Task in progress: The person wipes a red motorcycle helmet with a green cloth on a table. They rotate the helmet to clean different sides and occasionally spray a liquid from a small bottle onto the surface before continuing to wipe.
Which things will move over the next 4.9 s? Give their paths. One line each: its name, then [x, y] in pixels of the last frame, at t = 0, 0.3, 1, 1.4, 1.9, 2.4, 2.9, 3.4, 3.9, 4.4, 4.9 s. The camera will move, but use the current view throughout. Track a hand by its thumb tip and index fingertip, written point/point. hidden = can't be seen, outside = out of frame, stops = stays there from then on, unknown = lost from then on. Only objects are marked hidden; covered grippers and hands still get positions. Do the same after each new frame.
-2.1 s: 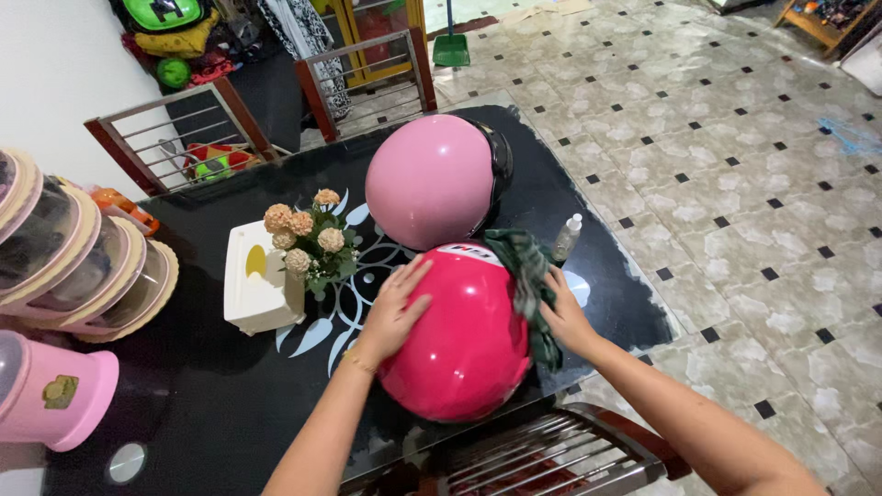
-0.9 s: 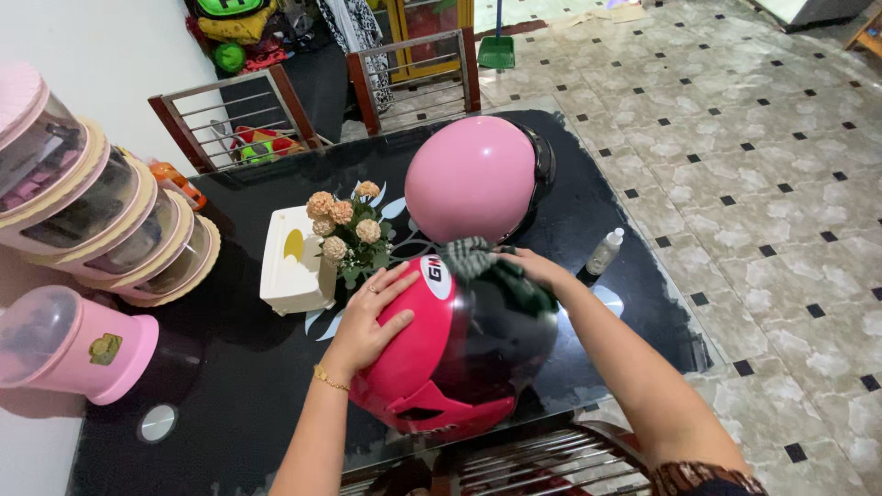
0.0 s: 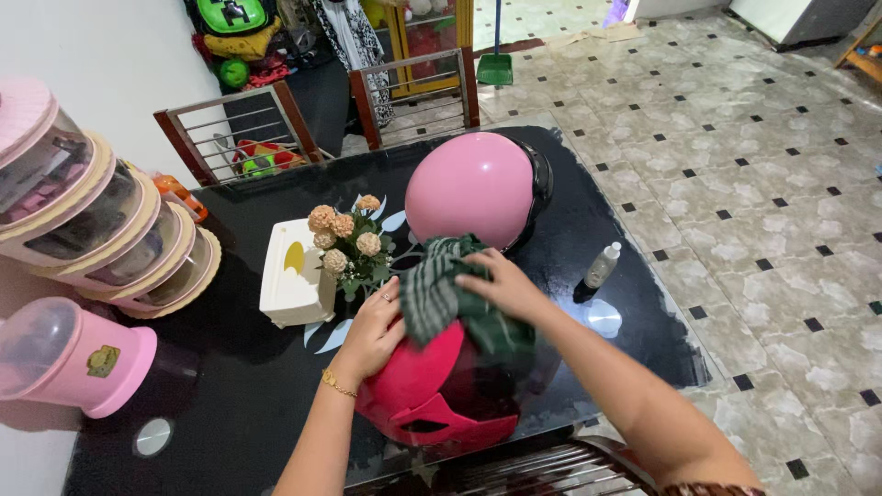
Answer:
red motorcycle helmet with dark visor: [448, 358] [451, 363] [457, 355] [455, 371] [457, 378] [444, 362] [424, 363] [426, 386] [412, 397] [472, 333] [456, 343]
green striped cloth: [459, 293] [464, 280] [448, 355] [509, 302] [541, 341] [537, 344] [444, 398] [497, 353] [495, 360] [565, 329] [547, 347]
left hand: [409, 315]/[419, 292] [404, 298]/[420, 284] [397, 293]/[432, 280] [406, 329]/[416, 297] [392, 316]/[368, 307] [402, 285]/[400, 280] [382, 280]/[393, 290] [368, 298]/[379, 287] [316, 354]/[342, 357] [399, 282]/[422, 282] [391, 282]/[386, 270]
right hand: [466, 283]/[468, 264] [466, 276]/[469, 260] [456, 407]/[445, 378] [500, 292]/[490, 297] [522, 320]/[511, 332] [530, 328]/[530, 311] [429, 468]/[420, 418] [503, 346]/[499, 321] [485, 348]/[475, 361] [562, 330]/[561, 314] [542, 351]/[546, 334]

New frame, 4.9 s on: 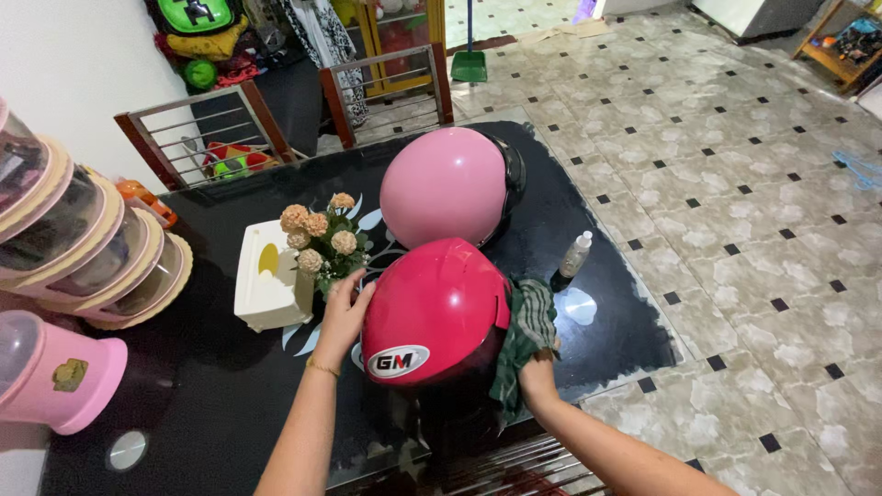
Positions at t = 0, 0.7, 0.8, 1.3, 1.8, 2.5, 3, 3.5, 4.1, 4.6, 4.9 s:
red motorcycle helmet with dark visor: [436, 338] [443, 344] [444, 340] [428, 328] [440, 341] [435, 353] [406, 335] [412, 348] [420, 321] [408, 338] [410, 335]
green striped cloth: [525, 338] [463, 283] [488, 270] [453, 317] [490, 276] [450, 289] [490, 321] [429, 310] [425, 362] [472, 309] [439, 294]
left hand: [367, 279]/[363, 267] [431, 307]/[423, 270] [438, 305]/[425, 270] [410, 287]/[403, 258] [430, 304]/[419, 268] [391, 287]/[400, 264] [380, 296]/[375, 263] [392, 312]/[381, 271] [385, 296]/[377, 262] [396, 297]/[381, 265] [395, 291]/[378, 262]
right hand: [520, 341]/[524, 325] [470, 278]/[477, 250] [485, 254]/[483, 244] [458, 322]/[466, 290] [494, 264]/[492, 249] [450, 296]/[457, 276] [479, 348]/[497, 314] [425, 319]/[425, 284] [427, 405]/[417, 380] [482, 317]/[468, 275] [432, 368]/[417, 339]

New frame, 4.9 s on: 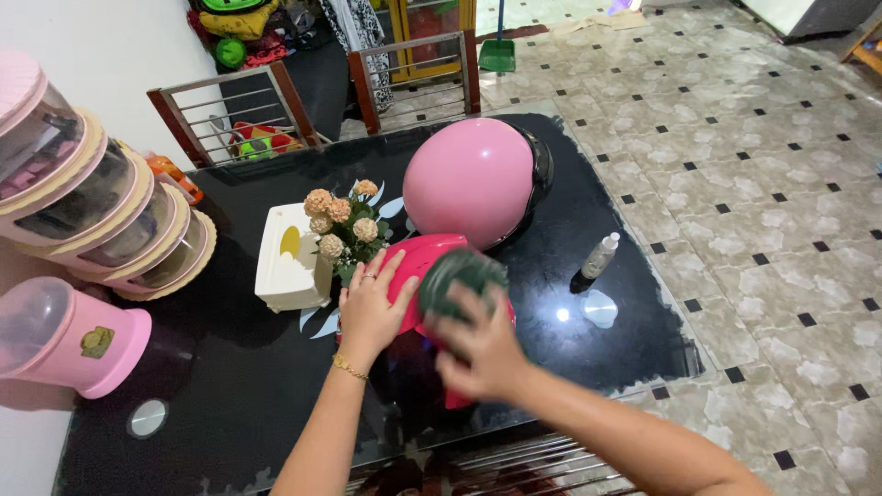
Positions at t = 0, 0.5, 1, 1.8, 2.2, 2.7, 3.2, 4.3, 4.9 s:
green striped cloth: [462, 289] [462, 282] [480, 310] [514, 312] [465, 343] [451, 355] [490, 316] [503, 313] [460, 297]
left hand: [418, 283]/[402, 252] [417, 285]/[404, 253] [404, 283]/[385, 256] [386, 312]/[371, 281] [417, 297]/[387, 270] [424, 296]/[397, 259] [436, 307]/[409, 262] [425, 312]/[395, 269] [419, 325]/[381, 288]
right hand: [450, 363]/[437, 332] [453, 317]/[451, 291] [465, 363]/[467, 326] [495, 283]/[486, 275] [449, 409]/[440, 382] [451, 412]/[446, 398] [478, 332]/[474, 300] [494, 304]/[497, 277] [444, 299]/[443, 269]

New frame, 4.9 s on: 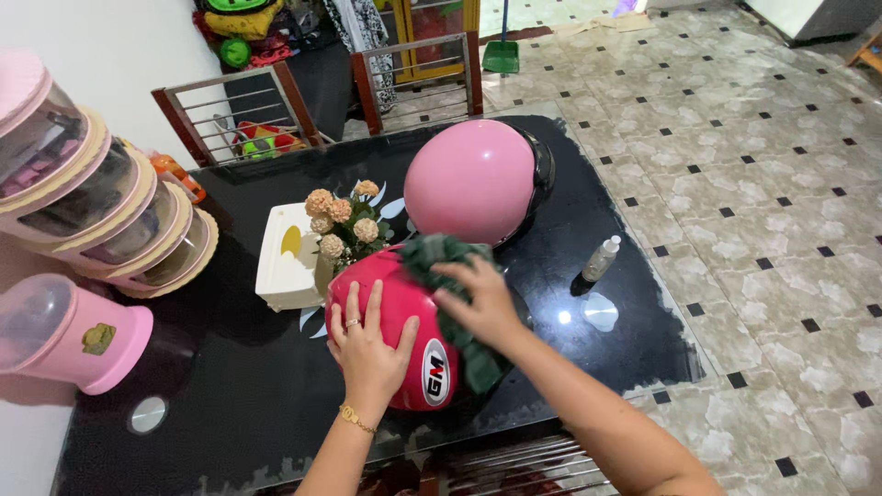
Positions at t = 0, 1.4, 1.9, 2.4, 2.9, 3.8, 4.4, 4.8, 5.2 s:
red motorcycle helmet with dark visor: [418, 331] [410, 332] [409, 338] [407, 329] [413, 344] [419, 352] [413, 347] [403, 334] [410, 327]
green striped cloth: [458, 296] [505, 275] [446, 289] [479, 281] [500, 294] [455, 309] [488, 308] [474, 321] [478, 332]
left hand: [416, 324]/[378, 286] [427, 303]/[384, 266] [411, 308]/[373, 274] [408, 299]/[372, 263] [430, 331]/[391, 285] [441, 353]/[380, 297] [439, 338]/[378, 288] [404, 310]/[352, 272] [390, 295]/[345, 269]
right hand: [441, 298]/[441, 268] [496, 261]/[498, 246] [422, 301]/[421, 278] [464, 317]/[467, 289] [485, 267]/[489, 255] [426, 332]/[424, 311] [475, 301]/[475, 279] [467, 342]/[468, 309] [467, 354]/[476, 317]

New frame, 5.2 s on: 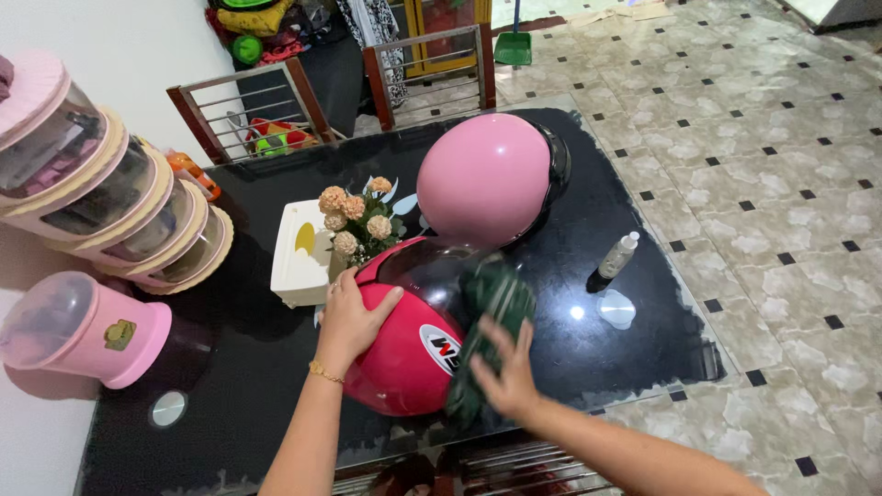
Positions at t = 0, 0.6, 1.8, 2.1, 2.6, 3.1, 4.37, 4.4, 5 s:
red motorcycle helmet with dark visor: [420, 325] [419, 327] [445, 348] [438, 336] [441, 331] [435, 337] [438, 343] [439, 342] [443, 317]
green striped cloth: [489, 331] [515, 321] [536, 307] [491, 325] [511, 270] [455, 316] [460, 283] [455, 274] [429, 372]
left hand: [401, 293]/[355, 267] [375, 314]/[351, 272] [450, 306]/[416, 261] [422, 278]/[398, 255] [412, 277]/[395, 251] [408, 302]/[399, 248] [405, 286]/[397, 260] [406, 288]/[398, 258] [393, 260]/[393, 242]
right hand: [477, 353]/[487, 316] [515, 286]/[511, 289] [537, 287]/[556, 263] [470, 375]/[470, 336] [503, 251]/[500, 229] [436, 345]/[428, 314] [432, 278]/[430, 251] [430, 265]/[429, 241] [440, 441]/[417, 434]

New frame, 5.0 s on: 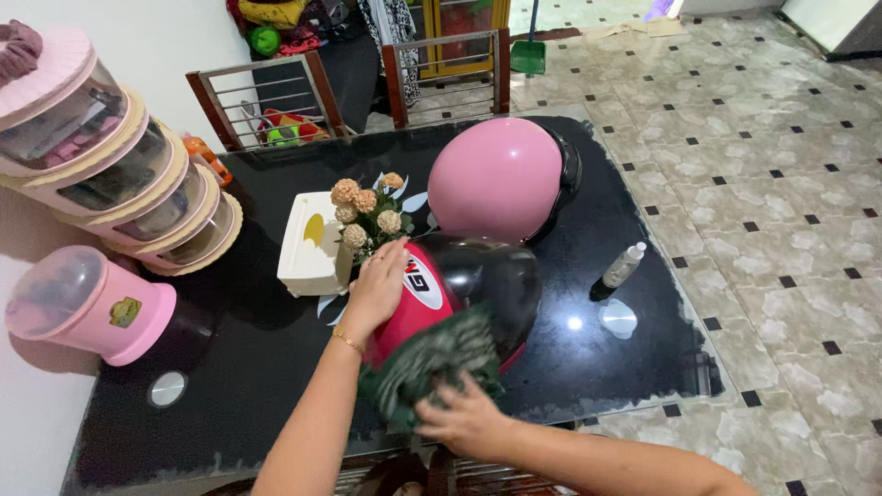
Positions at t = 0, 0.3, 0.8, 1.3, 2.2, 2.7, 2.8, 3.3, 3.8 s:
red motorcycle helmet with dark visor: [449, 314] [442, 334] [434, 325] [429, 336] [441, 346] [447, 336] [448, 329] [453, 337] [447, 329]
green striped cloth: [431, 369] [469, 327] [514, 308] [515, 312] [490, 313] [456, 338] [453, 358] [510, 284] [580, 370]
left hand: [403, 255]/[404, 238] [410, 282]/[412, 249] [388, 267]/[386, 247] [395, 286]/[404, 254] [411, 278]/[405, 255] [411, 261]/[403, 244] [408, 263]/[400, 250] [419, 276]/[403, 255] [410, 264]/[375, 240]
right hand: [439, 438]/[417, 429] [464, 371]/[459, 347] [503, 338]/[513, 301] [508, 298]/[506, 262] [475, 291]/[473, 265] [451, 415]/[430, 389] [456, 430]/[436, 418] [488, 259]/[482, 252] [605, 297]/[635, 294]

